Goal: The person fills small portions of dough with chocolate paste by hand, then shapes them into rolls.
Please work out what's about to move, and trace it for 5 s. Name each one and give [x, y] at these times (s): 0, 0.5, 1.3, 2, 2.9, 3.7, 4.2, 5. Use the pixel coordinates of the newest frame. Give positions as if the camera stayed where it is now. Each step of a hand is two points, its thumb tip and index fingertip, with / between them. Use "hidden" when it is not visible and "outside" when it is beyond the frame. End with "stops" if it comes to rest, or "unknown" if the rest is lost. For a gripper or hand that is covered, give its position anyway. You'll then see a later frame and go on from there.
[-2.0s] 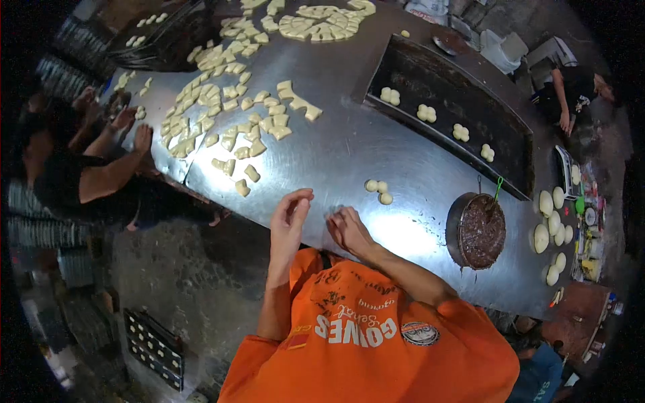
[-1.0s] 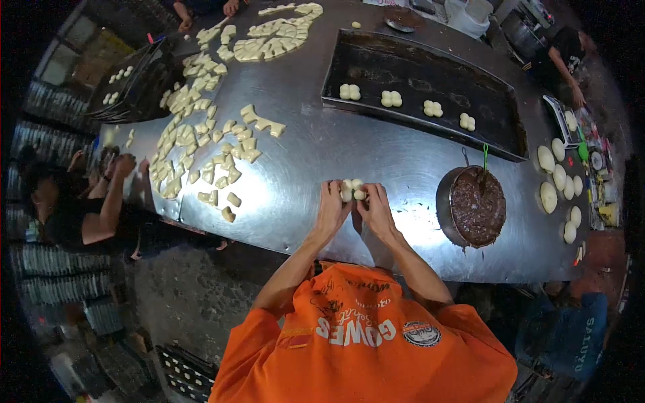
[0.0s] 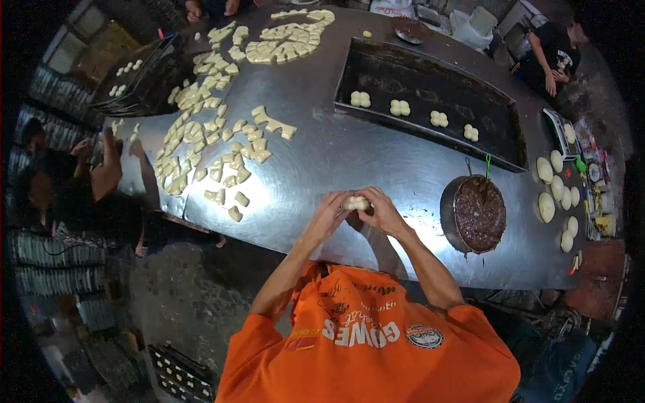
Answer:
cluster of dough balls: [356, 204] [356, 207] [432, 170] [501, 149] stops
small dough ball: hidden hidden hidden hidden [261, 192] hidden hidden [342, 183]
left hand: [349, 213]/[351, 194] [362, 234]/[348, 198] [327, 208]/[320, 191] [329, 206]/[320, 191] [275, 194]/[265, 188] [322, 215]/[314, 208] [309, 194]/[301, 191] [271, 149]/[260, 144]
right hand: [359, 213]/[355, 196] [358, 224]/[367, 198] [436, 170]/[433, 160] [496, 156]/[499, 141] [381, 202]/[379, 188] [368, 232]/[369, 227] [371, 208]/[372, 205] [372, 193]/[375, 183]

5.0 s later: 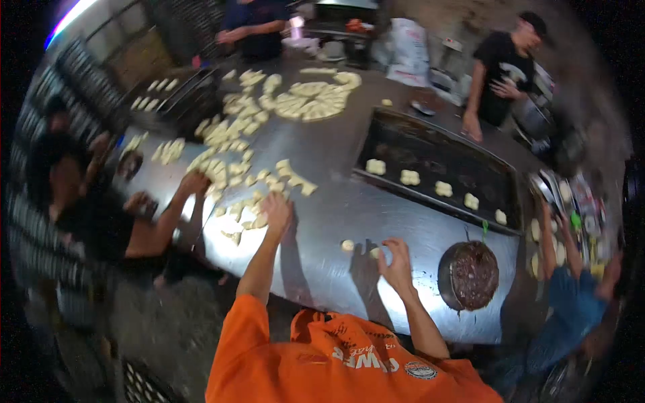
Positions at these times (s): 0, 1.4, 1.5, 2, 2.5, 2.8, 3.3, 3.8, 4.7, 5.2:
small dough ball: [375, 253] [365, 239] stops
small dough ball: hidden hidden hidden hidden hidden [293, 264] [348, 244] stops
small dough ball: hidden hidden hidden hidden hidden [391, 287] [381, 254] [404, 260] [463, 288] [460, 287]
left hand: [290, 202]/[280, 195] [325, 276]/[321, 271] [313, 277]/[309, 269] [298, 261]/[296, 259] [305, 251]/[302, 249] [308, 261]/[304, 255] [374, 257]/[384, 247] [399, 261]/[401, 257] [420, 282]/[421, 275] [416, 277]/[417, 272]
right hand: [380, 254]/[384, 245] [362, 300]/[365, 296] [373, 300]/[374, 295] [378, 292]/[380, 284] [376, 286]/[379, 283] [385, 290]/[391, 283] [410, 251]/[410, 247] [406, 265]/[405, 256] [461, 291]/[461, 284] [460, 287]/[458, 282]

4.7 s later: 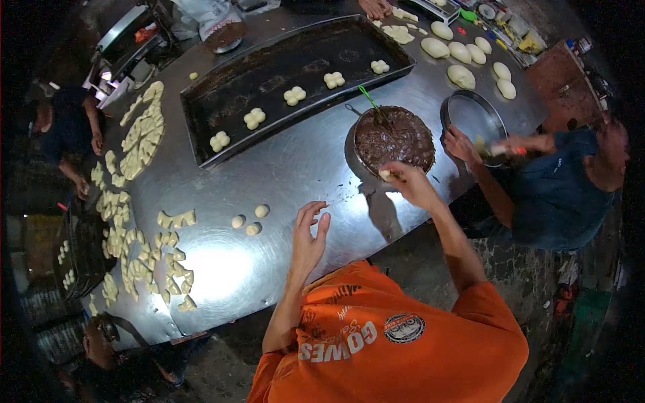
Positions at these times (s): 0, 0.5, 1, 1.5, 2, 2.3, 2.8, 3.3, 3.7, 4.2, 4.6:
small dough ball: [262, 211] [262, 211] [262, 211] [262, 211] [262, 211] [262, 211] [262, 211] [262, 211] [262, 211] [254, 213] [250, 217]
small dough ball: [385, 174] [386, 171] [322, 202] [292, 216] [278, 222] [271, 228] [297, 236] [300, 233] [302, 230] [305, 227] [300, 222]
left hand: [327, 215]/[326, 205] [320, 212]/[320, 205] [301, 202]/[298, 185] [289, 228]/[279, 204] [269, 234]/[270, 225] [273, 236]/[263, 225] [239, 268]/[229, 256] [235, 263]/[230, 254] [252, 228]/[248, 218] [251, 218]/[251, 209] [246, 225]/[245, 214]
right hand: [384, 179]/[380, 172] [385, 172]/[380, 168] [339, 198]/[328, 187] [295, 219]/[290, 212] [280, 229]/[277, 218] [277, 229]/[274, 220] [302, 232]/[302, 228] [296, 251]/[286, 240] [296, 245]/[290, 238] [303, 234]/[298, 221] [250, 226]/[243, 211]

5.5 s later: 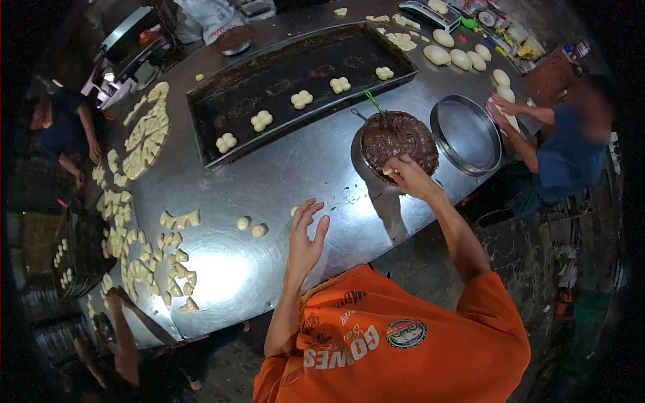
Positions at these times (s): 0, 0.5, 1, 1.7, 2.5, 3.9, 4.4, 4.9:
small dough ball: [389, 171] [363, 190] [289, 212] [269, 244] hidden [295, 211] stops
small dough ball: [259, 230] [259, 230] [259, 230] [259, 230] [259, 230] [263, 227] [315, 219] [393, 173]
left hand: [328, 219]/[323, 206] [343, 215]/[337, 193] [264, 225]/[263, 200] [260, 251]/[263, 240] [233, 280]/[222, 271] [260, 233]/[259, 226] [310, 225]/[306, 219] [326, 222]/[319, 209]
right hand: [392, 172]/[388, 167] [370, 182]/[362, 177] [304, 224]/[294, 208] [271, 246]/[264, 236] [289, 267]/[281, 263] [297, 216]/[293, 201] [323, 214]/[311, 210] [396, 175]/[394, 171]

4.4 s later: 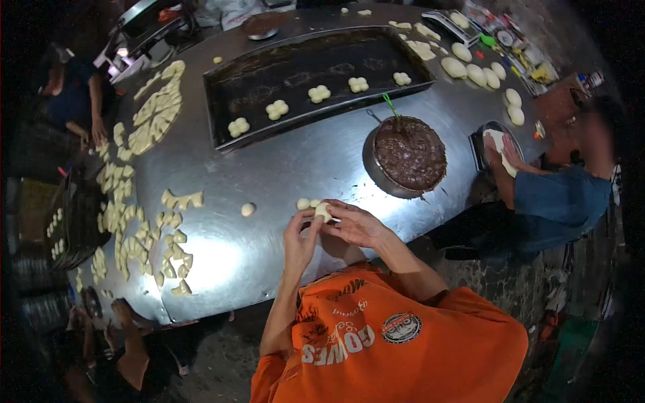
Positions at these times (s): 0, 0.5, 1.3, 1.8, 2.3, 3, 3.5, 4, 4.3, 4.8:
small dough ball: [324, 212] [403, 176] [316, 204] [278, 226] [259, 240] hidden hidden hidden hidden hidden
left hand: [319, 217]/[315, 211] [336, 216]/[329, 202] [291, 206]/[293, 189] [283, 240]/[276, 210] [258, 245]/[254, 230] [226, 267]/[219, 257] [214, 279]/[213, 269] [210, 258]/[207, 249] [236, 224]/[230, 213] [248, 207]/[239, 202]
right hand: [333, 207]/[321, 203] [405, 178]/[404, 174] [331, 207]/[323, 196] [289, 221]/[285, 213] [264, 235]/[260, 228] [276, 253]/[272, 249] [281, 242]/[275, 240] [284, 245]/[277, 239] [290, 240]/[282, 229] [309, 215]/[315, 201]

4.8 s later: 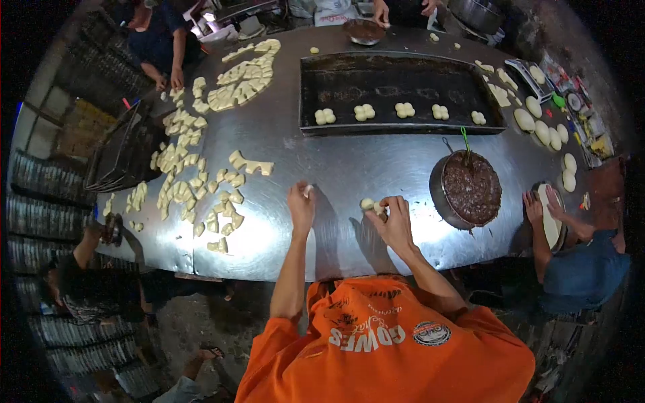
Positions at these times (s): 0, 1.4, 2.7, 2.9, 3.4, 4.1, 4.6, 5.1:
small dough ball: [307, 189] [460, 205] [356, 201] [345, 206] [321, 208] hidden hidden hidden
left hand: [317, 190]/[308, 183] [399, 215]/[399, 207] [352, 212]/[353, 184] [335, 210]/[337, 193] [318, 215]/[313, 200] [278, 260]/[270, 248] [270, 262]/[267, 252] [305, 242]/[302, 232]
right hand: [372, 214]/[381, 204] [461, 207]/[460, 201] [364, 206]/[359, 196] [352, 206]/[349, 198] [332, 214]/[329, 205] [329, 240]/[328, 236] [325, 244]/[322, 237] [337, 226]/[335, 218]

